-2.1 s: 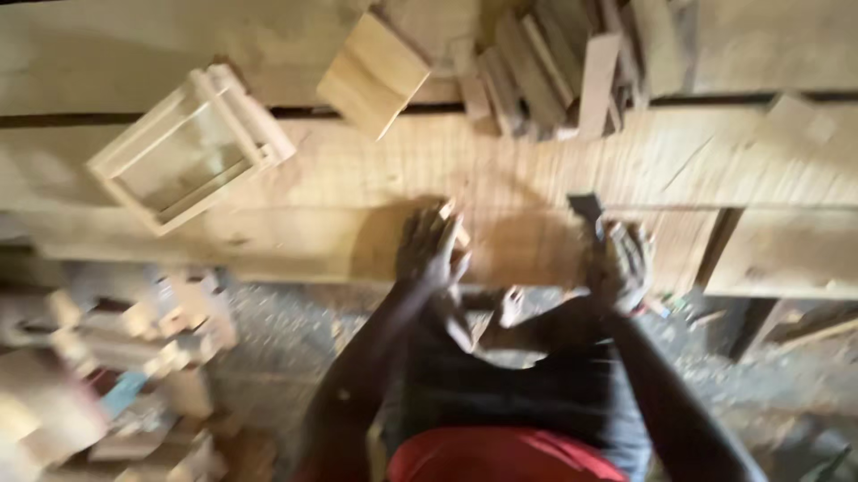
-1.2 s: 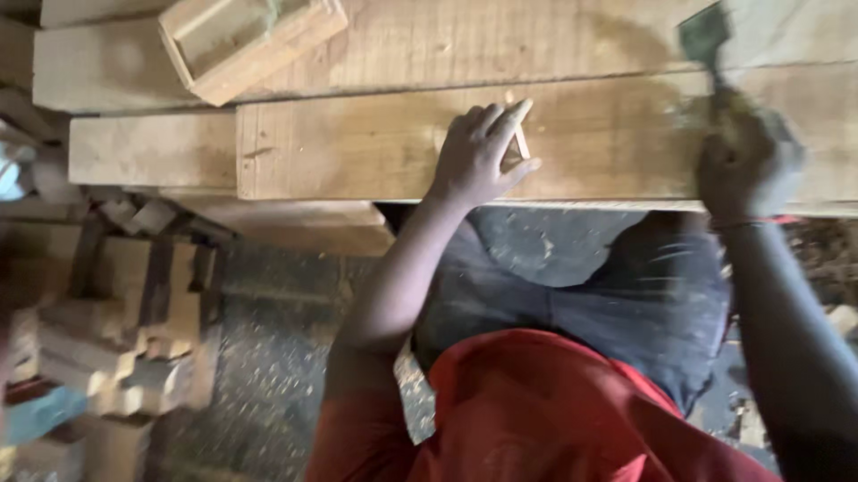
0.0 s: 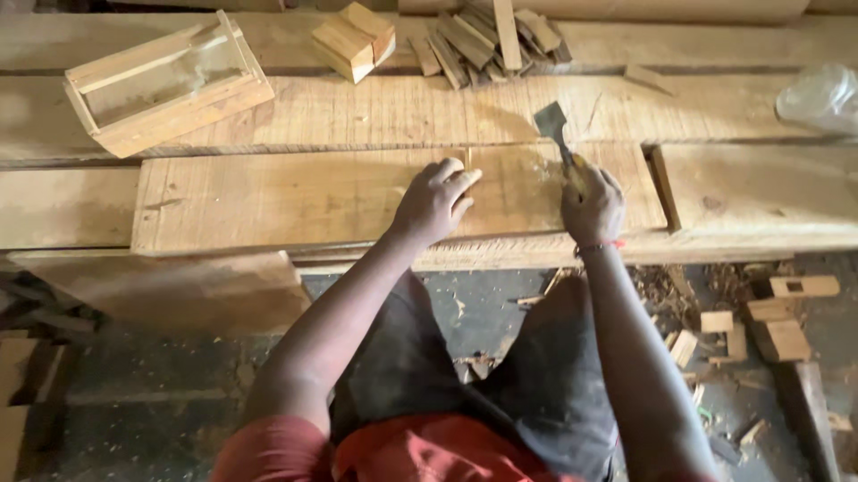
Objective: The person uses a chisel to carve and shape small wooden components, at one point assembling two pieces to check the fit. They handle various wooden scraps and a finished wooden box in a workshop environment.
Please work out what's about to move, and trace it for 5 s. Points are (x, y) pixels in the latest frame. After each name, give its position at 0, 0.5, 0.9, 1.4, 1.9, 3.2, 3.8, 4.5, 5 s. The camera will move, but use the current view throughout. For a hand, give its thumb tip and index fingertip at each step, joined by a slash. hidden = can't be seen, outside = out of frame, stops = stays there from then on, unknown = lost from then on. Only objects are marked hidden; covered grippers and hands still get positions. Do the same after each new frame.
wide chisel with wooden handle: (567, 157) (572, 158) (567, 166) (590, 188) (551, 236) (547, 238) (547, 244) (552, 236) (537, 236)
thin wooden strip: (468, 165) (461, 169) (462, 170) (494, 156) (491, 142) (501, 148) (487, 147) (496, 154) (485, 140)
left hand: (471, 201)/(475, 177) (465, 203)/(458, 185) (477, 197)/(466, 183) (474, 148)/(486, 134) (506, 154)/(490, 121) (507, 173)/(501, 161) (481, 157)/(485, 153) (489, 187)/(489, 171) (488, 168)/(487, 155)
right hand: (572, 184)/(576, 158) (575, 187)/(584, 162) (574, 192)/(579, 167) (589, 215)/(595, 197) (557, 267)/(560, 240) (546, 267)/(555, 236) (546, 277)/(554, 242) (543, 272)/(559, 234) (531, 278)/(543, 228)

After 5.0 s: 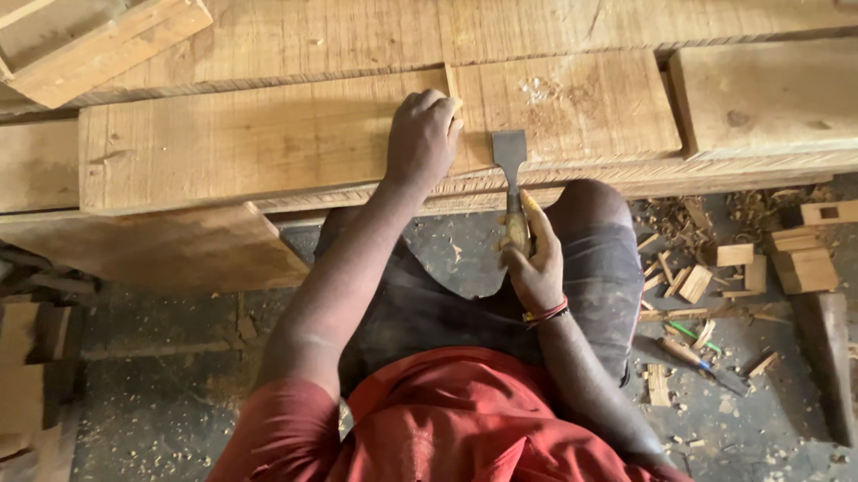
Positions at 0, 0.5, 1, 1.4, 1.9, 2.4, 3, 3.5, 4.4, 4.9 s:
wide chisel with wooden handle: (513, 199) (491, 203) (474, 199) (470, 191) (482, 188) (471, 181) (493, 170) (466, 148) (496, 139) (489, 138)
thin wooden strip: (452, 90) (448, 98) (448, 98) (448, 98) (448, 98) (448, 98) (448, 98) (448, 98) (454, 105) (456, 108)
left hand: (458, 123)/(456, 107) (521, 211)/(517, 203) (520, 181)/(510, 186) (520, 163)/(512, 171) (532, 163)/(536, 154) (530, 153)/(510, 160) (553, 135)/(543, 146) (514, 108)/(514, 112) (470, 100)/(483, 54) (435, 123)/(455, 102)
right hand: (507, 247)/(521, 191) (484, 240)/(486, 223) (472, 235)/(469, 219) (471, 224)/(469, 207) (478, 212)/(477, 204) (470, 203)/(468, 196) (499, 209)/(511, 175) (464, 164)/(495, 131) (503, 168)/(521, 121) (493, 175)/(509, 141)

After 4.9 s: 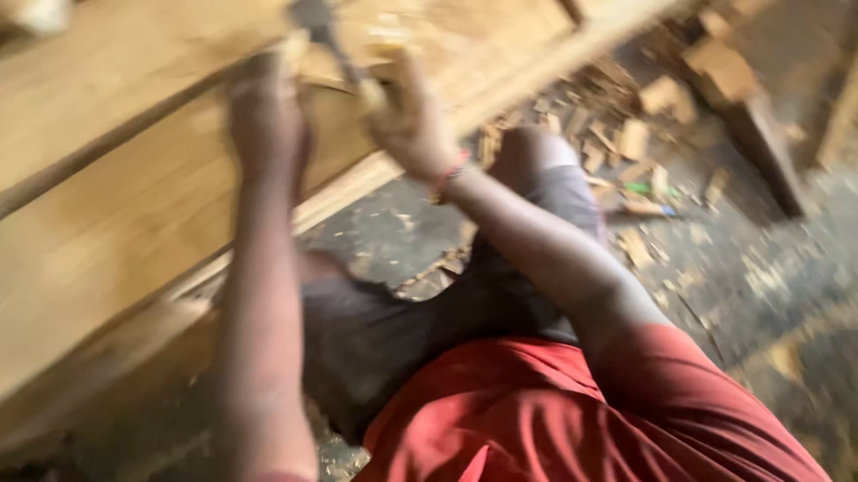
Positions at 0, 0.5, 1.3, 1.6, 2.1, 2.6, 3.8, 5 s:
wide chisel with wooden handle: (349, 70) (341, 49) (358, 89) (344, 95) (332, 92) (357, 87) (331, 89) (327, 90)
thin wooden strip: (295, 51) hidden hidden hidden (261, 206) (291, 183) stops
wooden block with square recess: (11, 13) (11, 13) (11, 13) (11, 13) (11, 13) outside (171, 127) (172, 144)
left hand: (284, 80)/(292, 44) (340, 196)/(336, 188) (353, 350)/(358, 347) (312, 327)/(313, 324) (266, 218)/(260, 213) outside (89, 163)/(164, 91) (140, 163)/(151, 100)
right hand: (375, 109)/(372, 63) (362, 102)/(365, 43) (376, 118)/(385, 96) (362, 116)/(364, 97) (359, 121)/(356, 93) (378, 114)/(376, 89) (358, 119)/(360, 93) (355, 120)/(355, 92)

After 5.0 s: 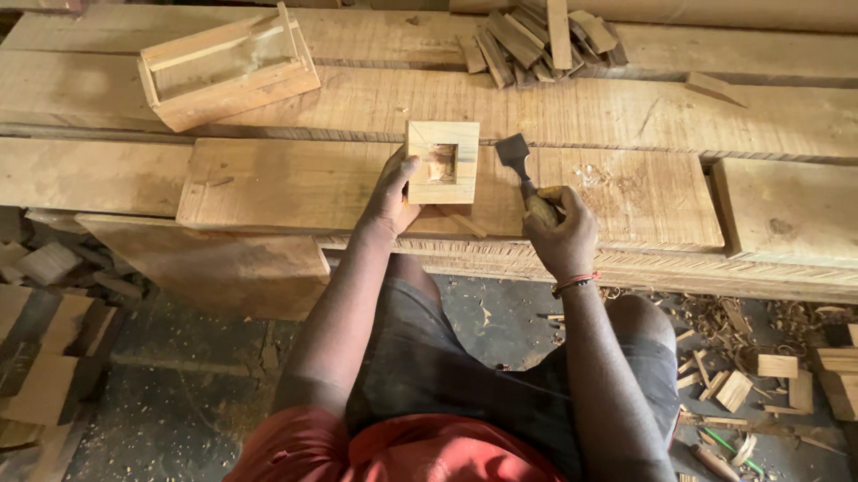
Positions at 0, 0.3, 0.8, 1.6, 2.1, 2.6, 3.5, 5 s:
wooden block with square recess: (441, 162) (442, 162) (442, 164) (441, 160) (448, 157) (454, 159) (429, 169) (485, 246)
left hand: (414, 161)/(435, 136) (414, 159)/(435, 137) (413, 161)/(437, 141) (413, 156)/(436, 135) (414, 155)/(436, 134) (420, 154)/(442, 137) (389, 174)/(406, 155) (455, 242)/(469, 214)
right hand: (533, 214)/(544, 199) (535, 211)/(544, 197) (536, 210)/(545, 197) (536, 212)/(544, 197) (536, 209)/(548, 192) (547, 199)/(560, 197) (590, 181)/(587, 184) (475, 278)/(481, 247)

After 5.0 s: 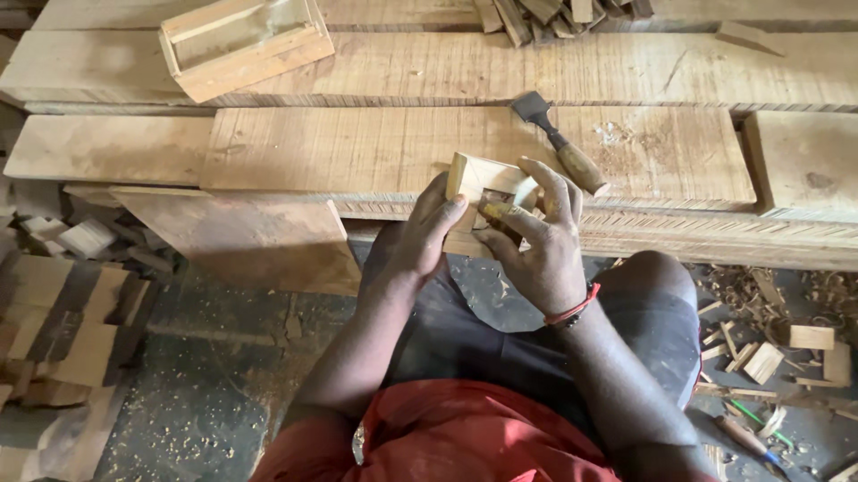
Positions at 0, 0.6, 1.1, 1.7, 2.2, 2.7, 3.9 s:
wooden block with square recess: (488, 201) (482, 202) (465, 205) (485, 238) (447, 247) (448, 245) (472, 250)
left hand: (461, 201)/(476, 173) (457, 201)/(467, 183) (445, 204)/(456, 189) (466, 241)/(478, 223) (416, 241)/(441, 222) (421, 247)/(448, 236) (445, 246)/(464, 227)
right hand: (481, 237)/(487, 205) (480, 225)/(488, 200) (468, 230)/(473, 203) (491, 231)/(485, 226) (467, 239)/(463, 243) (448, 255)/(446, 247) (484, 260)/(500, 215)

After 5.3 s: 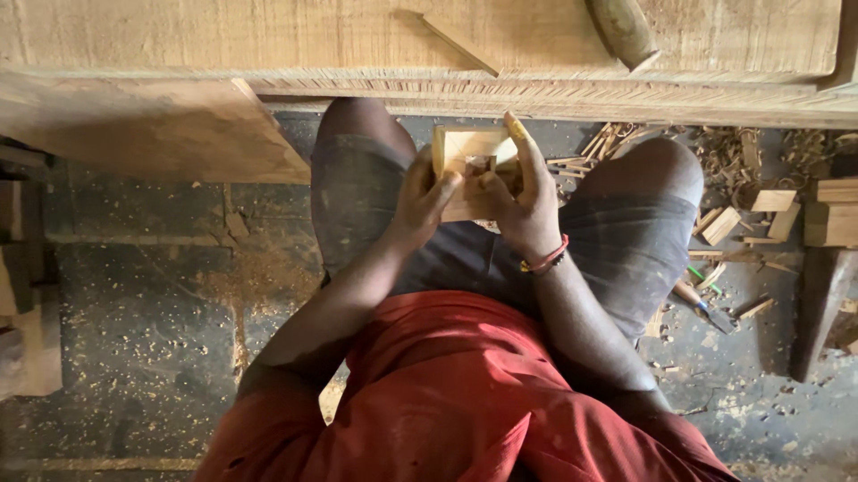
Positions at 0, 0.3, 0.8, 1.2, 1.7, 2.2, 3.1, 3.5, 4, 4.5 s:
wide chisel with wooden handle: (617, 20) (617, 20) (617, 20) (617, 20) (617, 20) (597, 37) outside (557, 23) (545, 64) (535, 99)
wooden block with square recess: (473, 170) (462, 163) (483, 148) (488, 150) (467, 136) outside hidden hidden hidden hidden
left hand: (452, 176)/(458, 153) (444, 166)/(445, 149) (451, 151)/(465, 149) (448, 153)/(462, 155) (401, 141)/(454, 124) outside (258, 241)/(260, 240) (264, 285)/(267, 289) (258, 287)/(259, 291) (230, 233)/(229, 234)
right hand: (490, 179)/(512, 119) (489, 178)/(500, 137) (496, 164)/(498, 143) (505, 154)/(514, 145) (544, 163)/(570, 124) (570, 70)/(603, 51) (588, 36)/(600, 3) unknown

